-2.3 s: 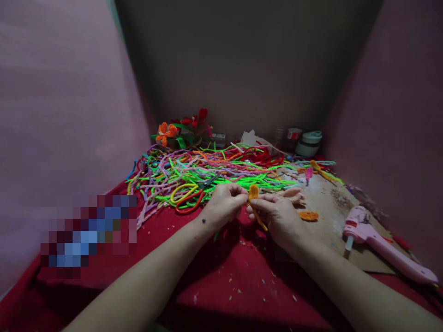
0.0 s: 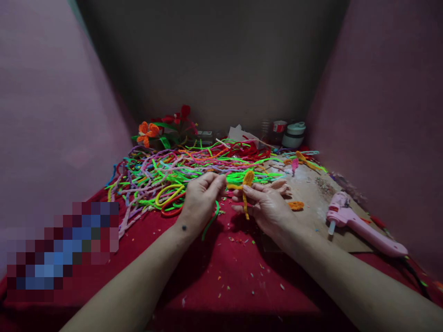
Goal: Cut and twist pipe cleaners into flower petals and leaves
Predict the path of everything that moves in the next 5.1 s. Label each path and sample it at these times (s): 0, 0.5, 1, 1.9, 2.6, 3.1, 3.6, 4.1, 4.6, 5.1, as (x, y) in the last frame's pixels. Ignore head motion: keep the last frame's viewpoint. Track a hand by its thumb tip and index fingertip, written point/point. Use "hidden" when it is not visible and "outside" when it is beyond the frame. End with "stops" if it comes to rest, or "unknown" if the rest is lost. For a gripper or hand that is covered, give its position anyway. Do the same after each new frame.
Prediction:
yellow-orange pipe cleaner petal: (246, 185) (244, 185) (239, 191) (242, 188) (245, 190) (243, 190) (246, 191) (248, 193) (246, 191) (250, 190)
left hand: (225, 179)/(226, 189) (248, 198)/(244, 207) (237, 189)/(233, 194) (243, 198)/(240, 199) (239, 199)/(241, 202) (238, 195)/(235, 205) (237, 203)/(236, 205) (235, 204)/(237, 201) (238, 204)/(240, 211) (235, 202)/(236, 202)
right hand: (240, 188)/(243, 188) (240, 188)/(241, 188) (239, 194)/(241, 194) (241, 191)/(242, 191) (238, 195)/(244, 197) (239, 193)/(237, 196) (237, 197)/(247, 203) (235, 201)/(240, 202) (234, 199)/(238, 199) (236, 194)/(242, 201)

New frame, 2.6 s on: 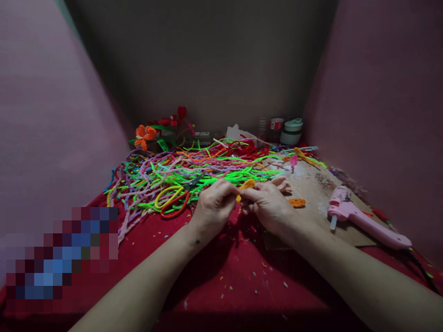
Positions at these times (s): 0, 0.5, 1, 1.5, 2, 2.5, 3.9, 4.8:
yellow-orange pipe cleaner petal: (244, 188) (242, 188) (246, 189) (247, 191) (246, 189) (250, 188) (254, 185) (246, 201)
left hand: (238, 197)/(241, 200) (237, 194)/(234, 204) (237, 202)/(236, 204) (235, 203)/(237, 200) (237, 202)/(240, 210) (235, 201)/(236, 201) (241, 204)/(240, 199) (12, 309)/outside

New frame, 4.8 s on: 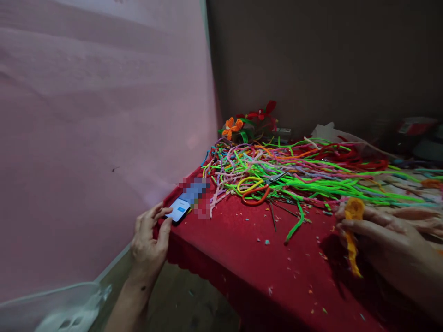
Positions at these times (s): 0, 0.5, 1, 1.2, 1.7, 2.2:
yellow-orange pipe cleaner petal: (359, 217) (349, 225) (350, 226) (350, 226) (336, 224) (318, 235)
left hand: (170, 219)/(165, 204) (173, 216)/(174, 204) (174, 215)/(178, 206) (169, 217)/(167, 203) (253, 250)/(261, 233) (302, 248)/(314, 267)

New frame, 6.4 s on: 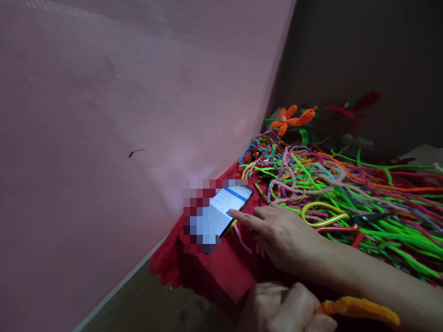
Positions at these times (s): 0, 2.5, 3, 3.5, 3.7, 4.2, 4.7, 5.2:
yellow-orange pipe cleaner petal: (354, 310) outside outside outside outside outside outside outside
left hand: (329, 318)/(321, 322) outside outside outside outside outside outside outside

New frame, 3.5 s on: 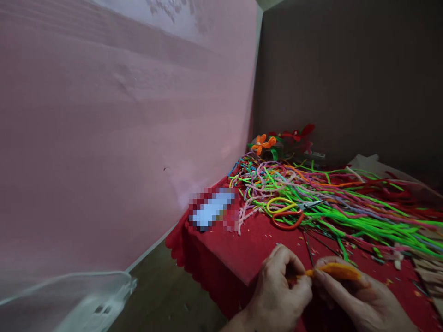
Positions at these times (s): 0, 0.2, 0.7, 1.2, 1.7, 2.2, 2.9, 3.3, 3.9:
yellow-orange pipe cleaner petal: (334, 270) (333, 269) (325, 262) (327, 262) (323, 256) (319, 254) (317, 248) (322, 240) (383, 264)
left hand: (302, 280)/(302, 278) (301, 282)/(305, 277) (312, 279)/(308, 279) (305, 273)/(311, 283) (306, 274)/(318, 285) (305, 274)/(313, 280) (279, 250)/(279, 248) (329, 263)/(327, 272) outside/(439, 323)
right hand: (316, 276)/(313, 277) (318, 276)/(315, 275) (313, 266)/(313, 282) (318, 273)/(311, 266) (323, 267)/(314, 261) (326, 265)/(321, 267) (327, 258)/(330, 277) (339, 257)/(342, 273) outside

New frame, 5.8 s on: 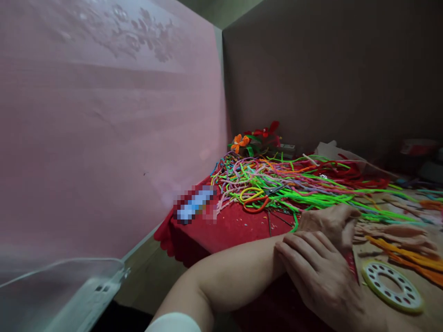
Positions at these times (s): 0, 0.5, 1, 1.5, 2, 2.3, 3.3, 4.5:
right hand: (292, 255)/(276, 245) (289, 262)/(272, 248) (283, 270)/(265, 255) (284, 255)/(274, 253) (285, 257)/(276, 261) (276, 261)/(267, 256) (270, 247)/(268, 228) (272, 248)/(271, 240)

